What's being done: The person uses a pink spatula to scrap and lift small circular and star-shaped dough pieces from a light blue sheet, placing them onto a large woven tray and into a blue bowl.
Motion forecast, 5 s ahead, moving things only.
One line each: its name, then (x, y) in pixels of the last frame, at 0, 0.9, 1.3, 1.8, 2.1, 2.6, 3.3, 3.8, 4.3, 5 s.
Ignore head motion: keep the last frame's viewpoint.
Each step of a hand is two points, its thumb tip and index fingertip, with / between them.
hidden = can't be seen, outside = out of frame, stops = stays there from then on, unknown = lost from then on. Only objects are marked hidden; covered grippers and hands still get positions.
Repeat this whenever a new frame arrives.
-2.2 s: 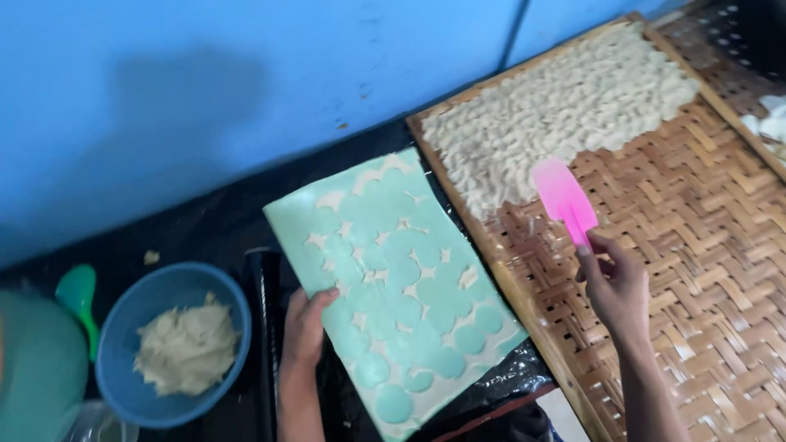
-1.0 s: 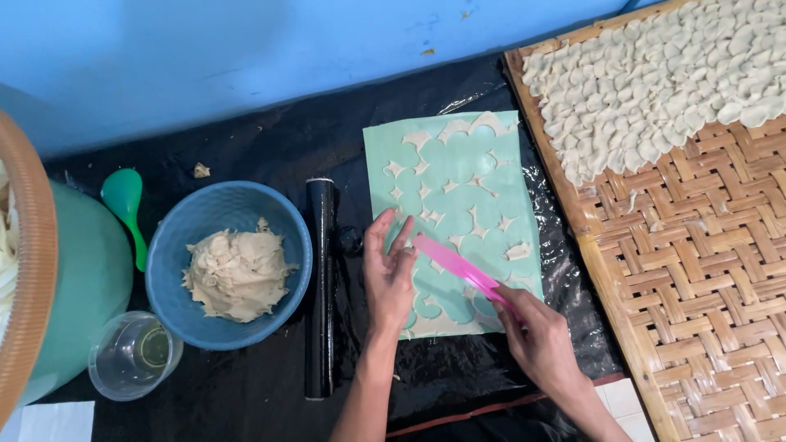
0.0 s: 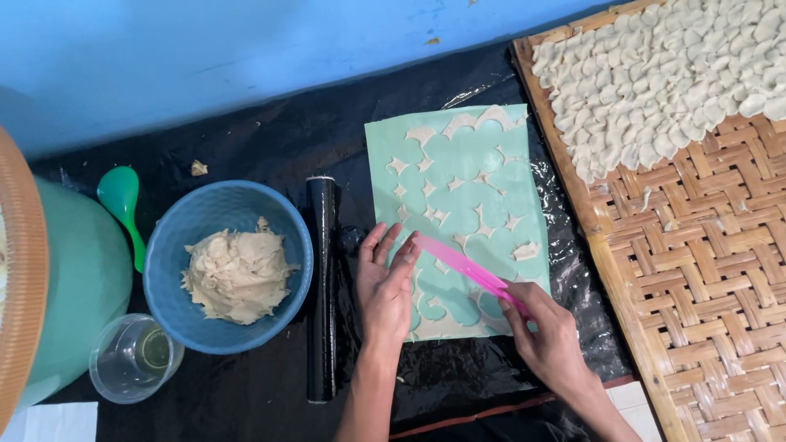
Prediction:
pink spatula: (470, 270) (472, 268) (462, 266) (480, 252) (523, 245) (563, 245) (548, 294) (482, 282) (522, 274) (524, 290)
dough scraps: (462, 216) (462, 216) (462, 216) (462, 216) (462, 216) (462, 216) (462, 216) (451, 277) (490, 265) (473, 229)
left hand: (410, 257)/(385, 223) (424, 263)/(396, 232) (431, 261)/(396, 235) (421, 265)/(394, 241) (374, 292)/(361, 270) (410, 341)/(379, 313) (402, 334)/(376, 311) (401, 330)/(377, 307) (404, 328)/(377, 304) (411, 327)/(382, 304)
right hand: (504, 302)/(501, 285) (504, 303)/(503, 287) (491, 310)/(494, 289) (504, 301)/(508, 281) (549, 291)/(557, 273) (585, 286)/(593, 274) (582, 346)/(583, 329) (520, 333)/(519, 314) (555, 327)/(557, 302) (590, 308)/(562, 283)

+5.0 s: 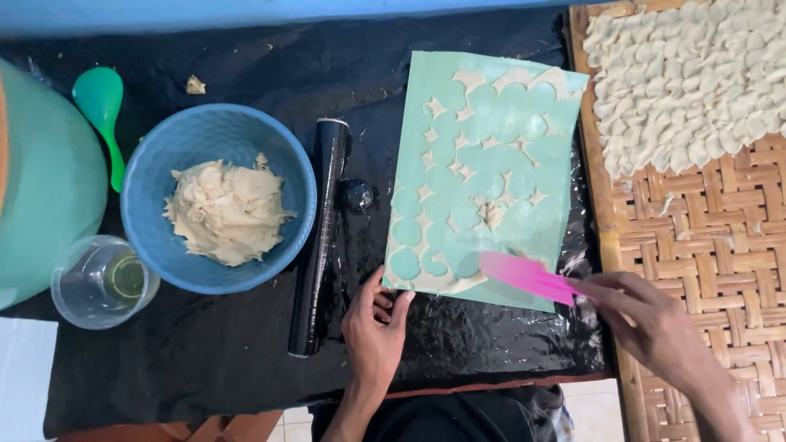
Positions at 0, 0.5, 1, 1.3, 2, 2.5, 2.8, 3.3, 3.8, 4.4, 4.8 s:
pink spatula: (532, 277) (496, 280) (502, 201) (497, 212) (470, 279) (458, 203) (472, 214) (425, 211) (506, 281) (511, 241) (549, 313)
light blue-green sheet: (484, 179) (497, 182) (511, 179) (508, 188) (473, 168) (483, 183) (475, 183) (481, 193) (468, 217) (469, 208) (466, 206)
dough scraps: (490, 212) (490, 212) (490, 212) (490, 212) (490, 212) (490, 212) (490, 212) (490, 212) (466, 233) (456, 224) (469, 196)
left hand: (409, 295)/(382, 266) (409, 292)/(384, 266) (424, 296)/(397, 274) (433, 299)/(396, 277) (407, 274)/(383, 263) (409, 281)/(390, 266) (392, 273)/(387, 268) (396, 278)/(396, 261) (372, 281)/(379, 276) (383, 279)/(387, 269) (375, 275)/(384, 274)
right hand: (597, 307)/(575, 278) (578, 287)/(522, 265) (574, 229)/(542, 192) (560, 232)/(530, 199) (533, 296)/(497, 262) (496, 258)/(484, 227) (516, 262)/(512, 229) (482, 244)/(456, 216) (576, 310)/(555, 275) (582, 278)/(554, 249) (611, 328)/(581, 305)

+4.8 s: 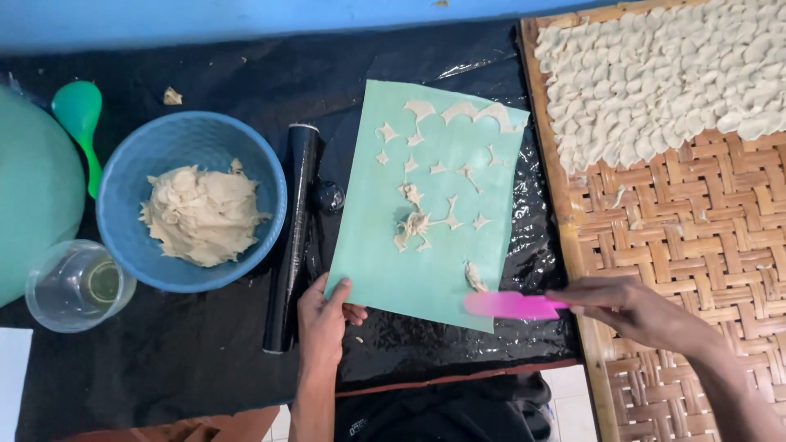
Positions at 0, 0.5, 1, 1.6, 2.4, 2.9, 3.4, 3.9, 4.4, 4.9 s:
pink spatula: (516, 306) (441, 287) (462, 251) (496, 244) (537, 227) (509, 201) (509, 167) (503, 167) (481, 144) (468, 158)
light blue-green sheet: (427, 204) (432, 211) (433, 221) (432, 225) (439, 236) (434, 237) (440, 240) (436, 238) (432, 241) (438, 237)
left hand: (347, 278)/(357, 278) (355, 286)/(364, 285) (357, 294)/(366, 296) (362, 298)/(367, 294) (371, 293)/(366, 291) (371, 292)/(361, 284) (372, 296)/(362, 284) (368, 292)/(359, 279) stops
right hand: (575, 315)/(545, 295) (511, 281)/(476, 265) (523, 268)/(506, 249) (541, 282)/(538, 262) (559, 280)/(567, 278) (540, 259)/(546, 255) (534, 217)/(537, 216) (539, 209)/(539, 207) (517, 174)/(519, 170) (518, 177)/(512, 166)

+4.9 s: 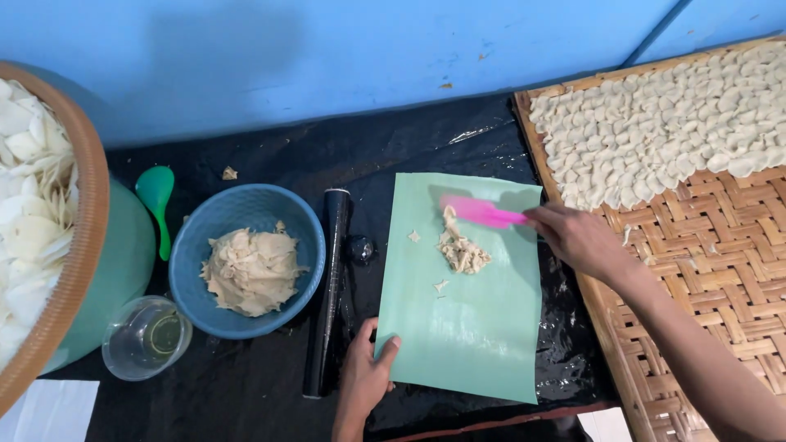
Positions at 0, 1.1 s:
pink spatula: (484, 214) (474, 276)
light blue-green sheet: (462, 286) (466, 268)
dough scraps: (463, 252) (454, 282)
right hand: (531, 229)/(524, 219) (524, 313)/(514, 290)

